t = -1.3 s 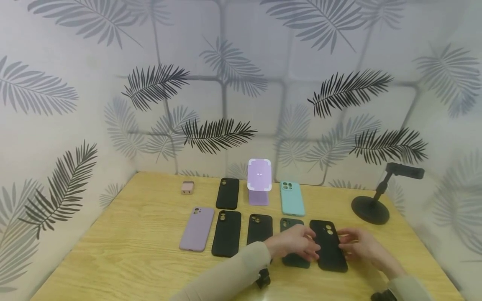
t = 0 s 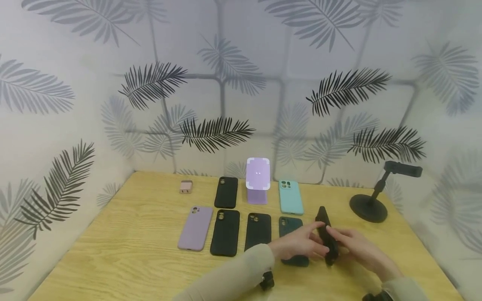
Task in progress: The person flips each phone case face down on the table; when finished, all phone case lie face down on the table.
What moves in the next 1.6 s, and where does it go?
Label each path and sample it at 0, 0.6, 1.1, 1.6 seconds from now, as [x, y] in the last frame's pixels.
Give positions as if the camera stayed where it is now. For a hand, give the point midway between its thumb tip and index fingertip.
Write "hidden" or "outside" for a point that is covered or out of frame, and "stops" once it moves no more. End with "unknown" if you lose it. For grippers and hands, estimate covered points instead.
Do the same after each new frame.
left hand: [321, 229] [320, 237] [317, 238] [313, 239]
right hand: [320, 224] [332, 226] [332, 231] [334, 234]

